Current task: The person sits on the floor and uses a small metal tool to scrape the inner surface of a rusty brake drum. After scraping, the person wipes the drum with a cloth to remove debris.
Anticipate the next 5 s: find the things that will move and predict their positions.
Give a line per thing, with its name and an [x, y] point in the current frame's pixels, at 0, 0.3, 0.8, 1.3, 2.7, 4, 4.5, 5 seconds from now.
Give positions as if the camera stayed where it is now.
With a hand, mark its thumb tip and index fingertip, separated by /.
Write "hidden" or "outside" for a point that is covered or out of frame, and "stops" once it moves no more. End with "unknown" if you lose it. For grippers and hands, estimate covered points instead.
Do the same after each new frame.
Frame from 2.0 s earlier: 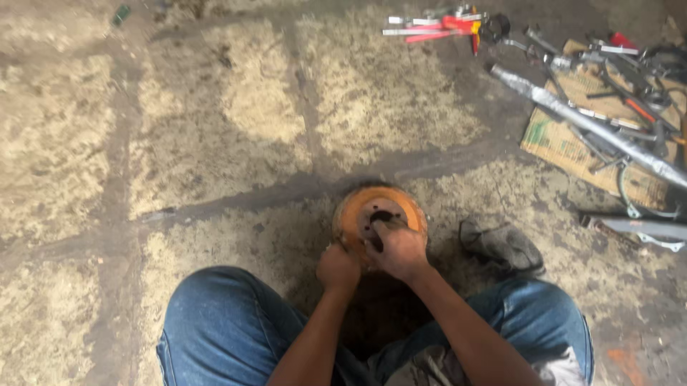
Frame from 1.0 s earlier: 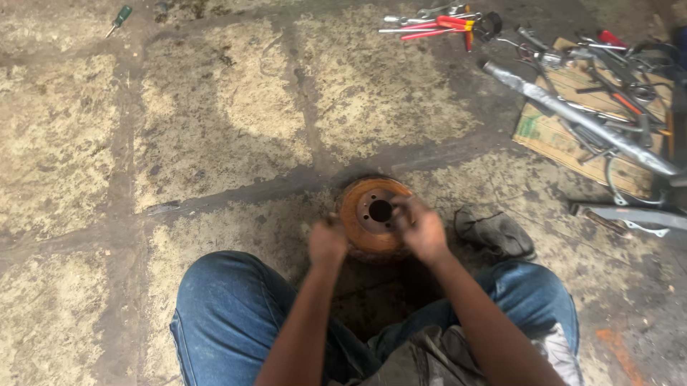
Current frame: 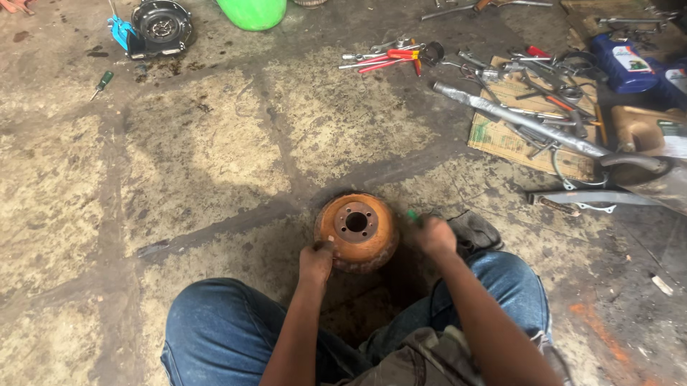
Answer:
rusty brake drum: [356, 231] [356, 231] [356, 231] [348, 230] [349, 213] [346, 218] [346, 207] [329, 224]
left hand: [333, 236]/[337, 248] [329, 232]/[333, 241] [312, 223]/[309, 233] [298, 210]/[307, 223] [302, 183]/[310, 214] [300, 197]/[303, 214] [306, 191]/[299, 195] [289, 231]/[293, 240]
right hand: [407, 224]/[417, 227] [417, 220]/[439, 207] [391, 219]/[397, 214] [383, 211]/[386, 207] [387, 191]/[383, 189] [380, 194]/[380, 199] [392, 188]/[388, 184] [413, 190]/[397, 193]

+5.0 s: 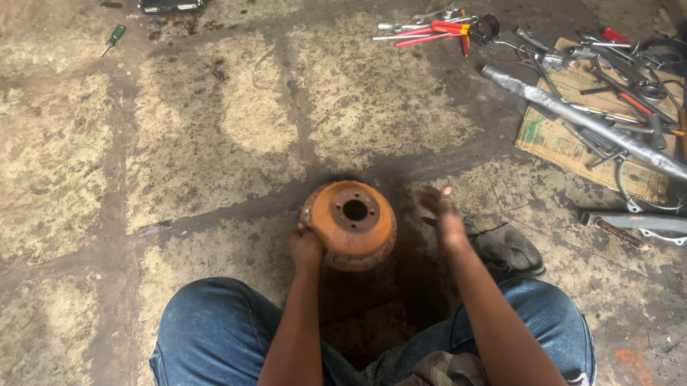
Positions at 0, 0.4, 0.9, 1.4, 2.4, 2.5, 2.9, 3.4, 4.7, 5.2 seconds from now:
grey cloth rag: [507, 250] [492, 252] [478, 247] [406, 307] [403, 307] [400, 302] [397, 266] [395, 273] [452, 238] [433, 249]
left hand: [303, 223]/[308, 231] [307, 241]/[301, 241] [304, 230]/[306, 235] [407, 257]/[397, 249] [399, 250]/[399, 255] [396, 251]/[397, 253] [382, 250]/[380, 249] [391, 250]/[383, 246] [429, 264]/[424, 234] [395, 225]/[390, 231]
right hand: [450, 193]/[429, 193] [467, 233]/[492, 217] [487, 227]/[502, 227] [422, 249]/[414, 242] [406, 248]/[403, 241] [404, 251]/[400, 234] [402, 271]/[418, 247] [403, 255]/[400, 247] [454, 223]/[443, 213] [447, 225]/[427, 218]

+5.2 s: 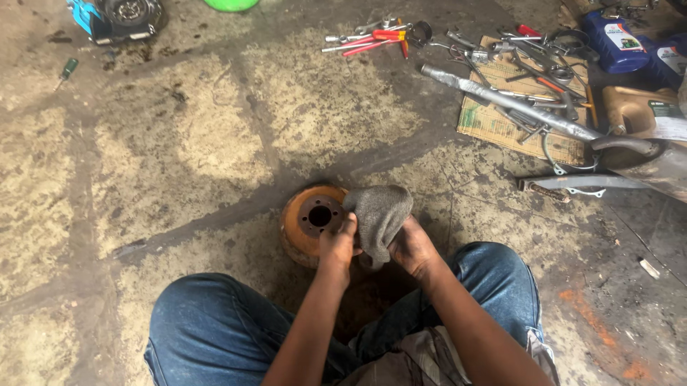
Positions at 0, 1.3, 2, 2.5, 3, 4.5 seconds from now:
grey cloth rag: [378, 218] [457, 204] [451, 197] [372, 235] [356, 215] [354, 219]
left hand: [352, 214]/[349, 222] [429, 271]/[440, 249] [322, 204]/[299, 186] [320, 206]/[303, 184] [318, 209]/[305, 186] [318, 218]/[305, 182]
right hand: [395, 206]/[379, 203] [435, 194]/[436, 183] [362, 242]/[369, 221] [339, 233]/[342, 209] [336, 234]/[329, 205] [335, 228]/[335, 210]

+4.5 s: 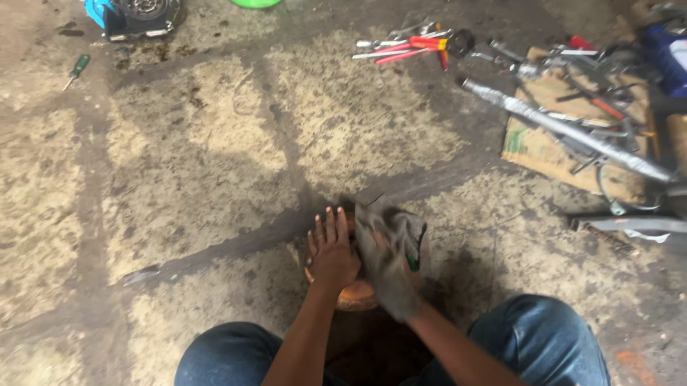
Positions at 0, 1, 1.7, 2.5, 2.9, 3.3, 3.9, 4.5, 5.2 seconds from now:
grey cloth rag: [389, 249] [466, 239] [382, 228] [387, 247] [383, 247] [375, 258] [361, 252] [363, 244] [374, 257]
left hand: [351, 251]/[337, 210] [350, 253]/[343, 212] [352, 266]/[340, 216] [297, 236]/[257, 209] [294, 236]/[274, 218] [292, 217]/[276, 202] [290, 226]/[274, 206] [292, 232]/[284, 222] [345, 238]/[325, 218]
right hand: [367, 258]/[368, 238] [459, 223]/[465, 231] [355, 239]/[342, 208] [347, 278]/[337, 239] [366, 293]/[361, 262] [363, 305]/[370, 230] [342, 299]/[331, 250] [349, 261]/[353, 235] [387, 283]/[378, 241]

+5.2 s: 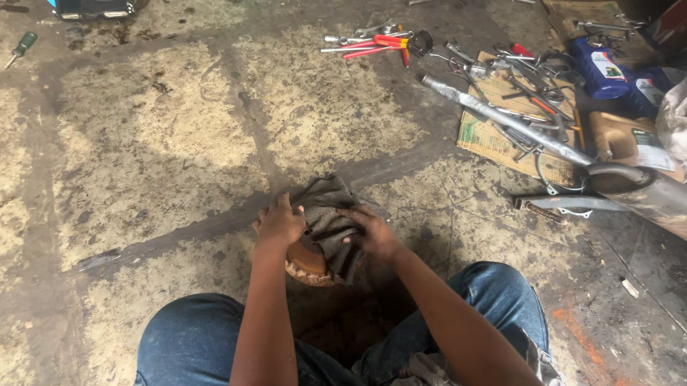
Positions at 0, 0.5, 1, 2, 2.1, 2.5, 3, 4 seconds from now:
grey cloth rag: [331, 223] [340, 218] [337, 198] [328, 219] [331, 217] [321, 204] [354, 219] [385, 274]
left hand: [303, 207]/[284, 190] [308, 195]/[283, 185] [282, 187]/[248, 176] [275, 179]/[239, 174] [274, 179]/[239, 174] [267, 179]/[235, 176] [276, 179]/[245, 174] [358, 236]/[350, 211]
right hand: [343, 246]/[334, 208] [361, 232]/[343, 205] [306, 250]/[317, 196] [308, 271]/[291, 250] [300, 255]/[290, 232] [328, 209]/[331, 205] [360, 253]/[361, 250] [402, 226]/[375, 229]

